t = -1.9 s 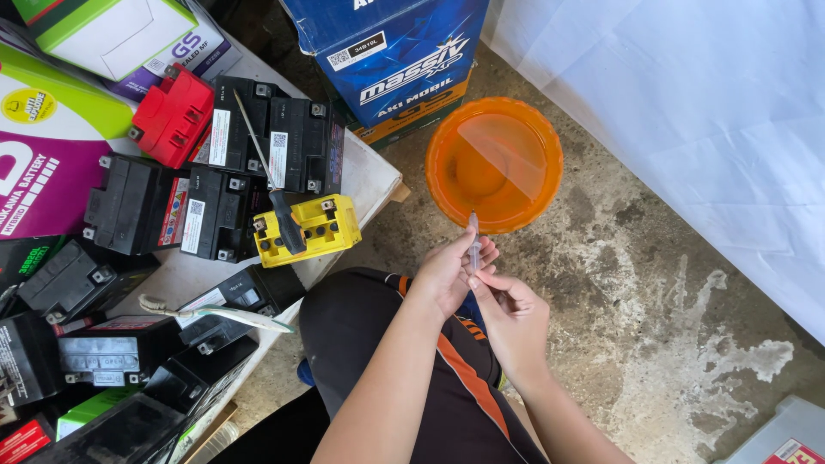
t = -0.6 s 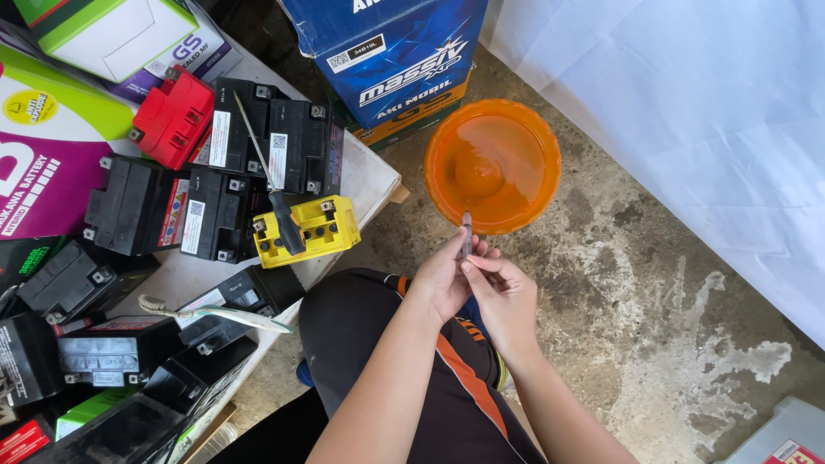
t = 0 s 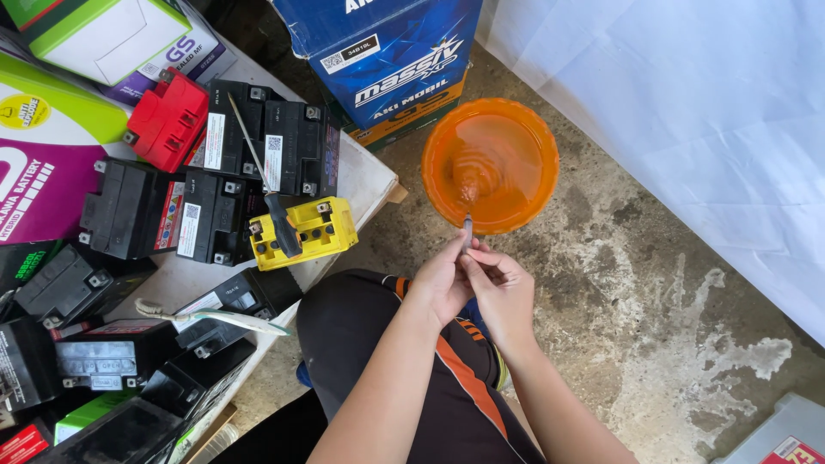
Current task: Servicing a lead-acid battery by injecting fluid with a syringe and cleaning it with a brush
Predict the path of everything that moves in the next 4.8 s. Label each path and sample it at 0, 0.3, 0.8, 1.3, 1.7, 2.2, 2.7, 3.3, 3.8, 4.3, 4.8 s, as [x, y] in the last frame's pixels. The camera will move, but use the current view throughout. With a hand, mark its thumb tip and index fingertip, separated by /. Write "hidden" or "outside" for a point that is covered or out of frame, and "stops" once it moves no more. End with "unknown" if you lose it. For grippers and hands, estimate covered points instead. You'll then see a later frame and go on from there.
clear plastic syringe with needle: [467, 236] [469, 238] [476, 232] [478, 234] [478, 233] [476, 236] [476, 237] [474, 239] [473, 240] [469, 253] [377, 327]
left hand: [461, 227]/[473, 240] [463, 227]/[479, 238] [474, 219]/[489, 236] [476, 219]/[490, 234] [476, 216]/[487, 232] [475, 217]/[487, 232] [475, 220]/[485, 236] [473, 223]/[480, 237] [471, 223]/[480, 237] [461, 253]/[483, 250] [378, 364]/[378, 325]
right hand: [464, 257]/[467, 251] [466, 258]/[471, 252] [477, 249]/[482, 243] [475, 252]/[480, 245] [475, 252]/[479, 245] [474, 256]/[478, 250] [472, 263]/[476, 255] [472, 266]/[476, 260] [468, 271]/[473, 266] [453, 316]/[457, 303] [392, 402]/[405, 366]

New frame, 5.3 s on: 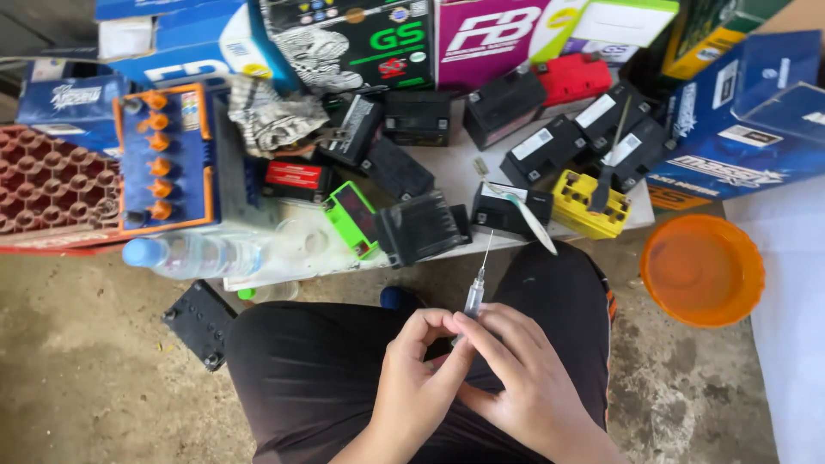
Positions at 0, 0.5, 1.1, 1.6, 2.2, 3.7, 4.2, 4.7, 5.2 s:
clear plastic syringe with needle: [473, 302] [419, 324] [422, 330] [415, 332] [412, 329] [356, 328] [382, 297] [393, 307] [389, 320]
left hand: [471, 344]/[462, 326] [420, 402]/[407, 333] [369, 301]/[293, 252] [361, 290]/[302, 245] stops
right hand: [455, 383]/[456, 319] [427, 405]/[413, 334] [446, 414]/[432, 329] [439, 412]/[428, 328] [435, 408]/[424, 328] [378, 400]/[364, 325] [402, 361]/[392, 295] [414, 374]/[405, 306] [409, 390]/[399, 317]

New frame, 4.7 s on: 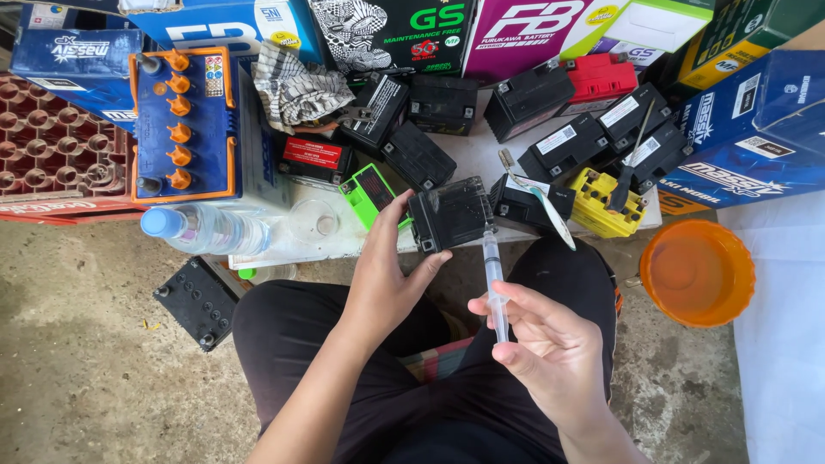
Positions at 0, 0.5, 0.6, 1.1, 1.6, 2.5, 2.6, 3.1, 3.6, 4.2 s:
clear plastic syringe with needle: [495, 284] [488, 294] [491, 299] [478, 303] [402, 293] [366, 211] stops
white and green toothbrush: [540, 196] [540, 196] [540, 196] [540, 196] [540, 196] [536, 195] [535, 198] [508, 224] [501, 245] [503, 237]
left hand: [445, 257]/[407, 196] [446, 259]/[408, 195] [445, 258]/[409, 196] [423, 280]/[385, 221] [403, 301]/[417, 291] [371, 225]/[350, 200] [370, 224]/[349, 199] [397, 238]/[354, 198] [452, 252]/[420, 181] [451, 249]/[418, 179]
right hand: [493, 353]/[500, 287] [486, 366]/[490, 295] [486, 374]/[493, 303] [461, 386]/[463, 323] [427, 376]/[435, 304] [553, 228]/[556, 203] [558, 230]/[557, 204] [528, 282]/[529, 237] [522, 307]/[517, 269] [524, 294]/[518, 260]

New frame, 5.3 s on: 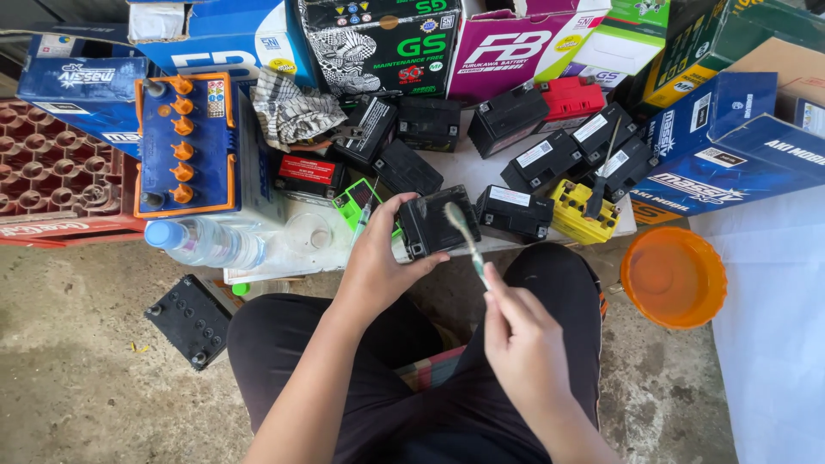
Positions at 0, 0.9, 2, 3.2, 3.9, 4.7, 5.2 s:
white and green toothbrush: [470, 245] [458, 267] [459, 242] [442, 230] [488, 244] [493, 256] [490, 255]
right hand: [490, 302]/[486, 264] [480, 323]/[473, 290] [485, 300]/[475, 264] [471, 292]/[464, 248] [516, 308]/[508, 270] [518, 316]/[512, 279] [512, 312]/[507, 277]

